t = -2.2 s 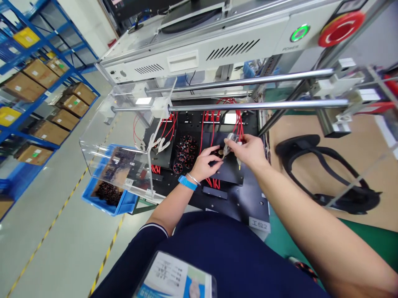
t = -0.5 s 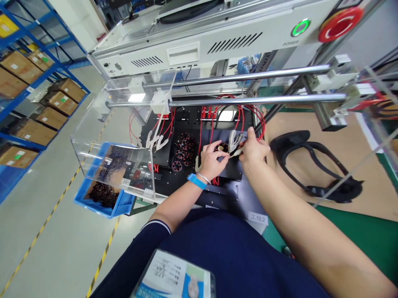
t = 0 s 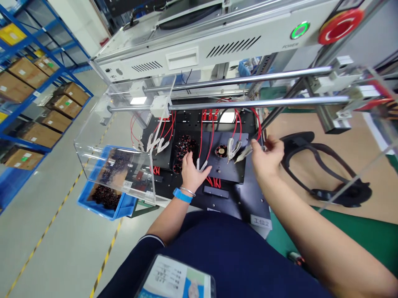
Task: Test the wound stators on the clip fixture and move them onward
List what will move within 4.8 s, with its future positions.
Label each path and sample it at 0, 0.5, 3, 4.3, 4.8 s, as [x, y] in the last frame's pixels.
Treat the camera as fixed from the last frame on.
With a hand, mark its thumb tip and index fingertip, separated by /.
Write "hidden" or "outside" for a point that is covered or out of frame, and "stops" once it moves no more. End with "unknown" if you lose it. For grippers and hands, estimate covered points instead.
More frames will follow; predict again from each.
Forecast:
clear acrylic sliding cover: [124, 139] [124, 139] [155, 145] [215, 150] [121, 105]
white test clip with red leads: [201, 166] [200, 155] [208, 152] stops
left hand: [209, 166]/[197, 153] [203, 148]/[201, 151] [149, 188]/[141, 184] [152, 185]/[155, 189] [145, 172]/[143, 177]
right hand: [250, 140]/[259, 140] [217, 158]/[213, 161] outside/[329, 281] unknown

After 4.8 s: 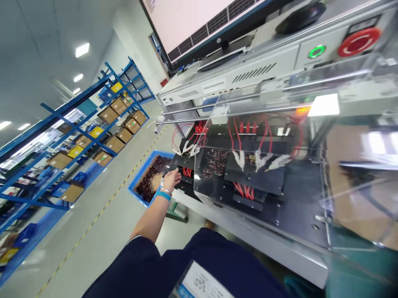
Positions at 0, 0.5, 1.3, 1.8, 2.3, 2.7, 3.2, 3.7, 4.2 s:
wound stator ring: hidden hidden [190, 148] [183, 151] [172, 172] stops
wound stator ring: hidden hidden hidden hidden hidden [200, 169] [190, 148] stops
white test clip with red leads: [187, 148] [187, 148] [187, 148] [197, 139] [195, 141] [198, 142] [194, 141] [195, 144] [191, 144]
white test clip with red leads: [195, 151] [195, 151] [204, 143] [208, 133] [205, 137] [208, 136] [202, 136] [203, 138] [197, 140]
left hand: [179, 167]/[177, 171] [179, 145]/[179, 147] [190, 148]/[190, 148] [182, 154]/[180, 154] [186, 175]/[190, 173] [198, 173]/[200, 173] [189, 152]/[192, 151] [188, 153]/[189, 155] [186, 153]/[190, 155]

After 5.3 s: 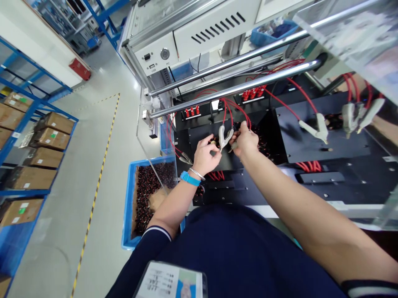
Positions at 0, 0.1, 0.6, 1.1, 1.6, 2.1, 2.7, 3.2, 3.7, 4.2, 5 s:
clear acrylic sliding cover: [354, 46] [354, 46] [354, 46] [354, 46] [354, 46] [354, 46] [354, 46] hidden [283, 133] [188, 151] [273, 138]
wound stator ring: [200, 190] [200, 190] [200, 190] [200, 190] [200, 190] [200, 190] [203, 193] outside outside stops
white test clip with red leads: [349, 118] [349, 118] [349, 118] [349, 118] [349, 118] [349, 118] [349, 118] [349, 118] [349, 118] [349, 118] [369, 110]
white test clip with red leads: [370, 115] [370, 115] [370, 115] [370, 115] [370, 115] [370, 115] [370, 115] [370, 115] [370, 115] [379, 114] [395, 113]
white test clip with red leads: [185, 158] [185, 158] [185, 158] [183, 158] [197, 153] [204, 149] [198, 148] [198, 148] hidden hidden hidden
left hand: [218, 152]/[219, 155] [218, 152]/[219, 155] [217, 153]/[219, 154] [189, 157]/[182, 157] [195, 136]/[186, 138] [197, 133]/[191, 133] [186, 183]/[178, 175] [377, 222]/[352, 209] [251, 218]/[234, 218] [178, 217]/[170, 221] [321, 116]/[301, 115]
right hand: [246, 121]/[242, 129] [247, 121]/[241, 129] [235, 120]/[235, 129] [218, 145]/[215, 139] [211, 153]/[210, 158] [212, 153]/[210, 157] [204, 195]/[202, 193] outside outside unknown

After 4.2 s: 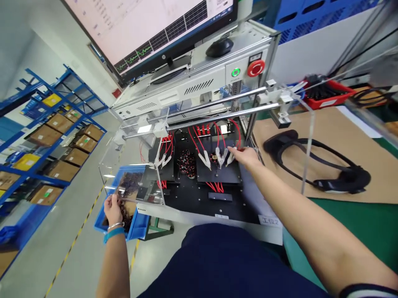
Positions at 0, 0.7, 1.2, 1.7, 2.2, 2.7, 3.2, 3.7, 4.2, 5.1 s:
wound stator ring: [214, 157] [214, 157] [217, 156] [332, 285] hidden hidden hidden hidden hidden hidden
wound stator ring: hidden hidden hidden hidden hidden hidden [208, 178] [217, 158] stops
white test clip with red leads: [221, 157] [227, 155] [238, 143] [244, 145] [241, 147] [239, 147] [239, 148] [233, 145] [226, 155] [222, 152]
white test clip with red leads: [234, 157] [236, 158] hidden hidden hidden hidden hidden [241, 155] [235, 166] [236, 163]
white test clip with red leads: [205, 159] [207, 160] [203, 167] [197, 176] [197, 176] [197, 176] hidden hidden hidden hidden
left hand: [114, 193]/[114, 197] [210, 154]/[204, 152] [215, 156]/[212, 158] [336, 291]/[332, 280] [191, 180]/[189, 178] [194, 184]/[194, 181] [212, 177]/[209, 181] [220, 168]/[217, 159] [214, 167]/[219, 162] [219, 163]/[221, 165]

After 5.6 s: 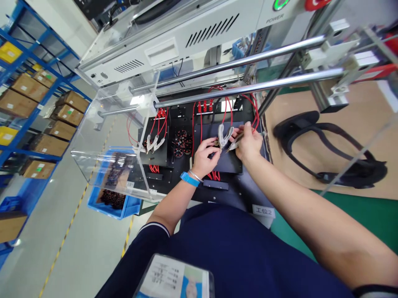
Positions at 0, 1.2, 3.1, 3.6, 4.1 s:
clear acrylic sliding cover: [115, 137] [115, 137] [191, 149] [146, 105] [146, 105]
wound stator ring: [217, 143] [214, 145] hidden hidden [206, 144]
white test clip with red leads: hidden [194, 164] [206, 147] stops
left hand: [221, 151]/[221, 153] [203, 166]/[196, 160] [113, 185]/[124, 187] [135, 168]/[137, 170] [138, 141]/[136, 142]
right hand: [248, 119]/[241, 127] [216, 152]/[211, 152] [256, 239]/[252, 214] unknown

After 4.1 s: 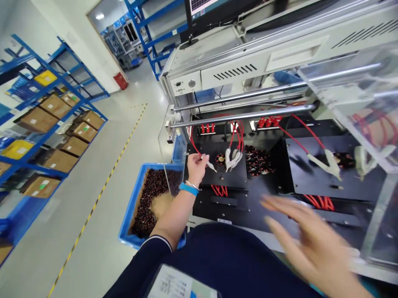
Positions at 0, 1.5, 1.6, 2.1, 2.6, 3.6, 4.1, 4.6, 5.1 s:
wound stator ring: [220, 159] [196, 199] [194, 200] hidden hidden hidden hidden hidden hidden
white test clip with red leads: [230, 160] [240, 146] [241, 146] [241, 142] [243, 139] [229, 150] [225, 149] stops
white test clip with red leads: [236, 159] [253, 137] [255, 137] [253, 132] [255, 130] [241, 144] [241, 156] [238, 156] [238, 160]
white test clip with red leads: [208, 164] [190, 165] stops
left hand: [207, 154]/[199, 156] [192, 195]/[193, 196] [195, 194]/[197, 191] [265, 174]/[263, 174] [223, 163]/[222, 163] [227, 165]/[228, 165] [226, 163]/[226, 164] [225, 163]/[225, 164] [222, 167]/[223, 165]
right hand: [252, 199]/[248, 186] [237, 135]/[246, 143] [237, 137]/[245, 141] [235, 136]/[246, 138] [235, 133]/[246, 135] [229, 145]/[236, 147] [250, 133]/[246, 139] [245, 134]/[243, 140] [244, 138]/[247, 144]

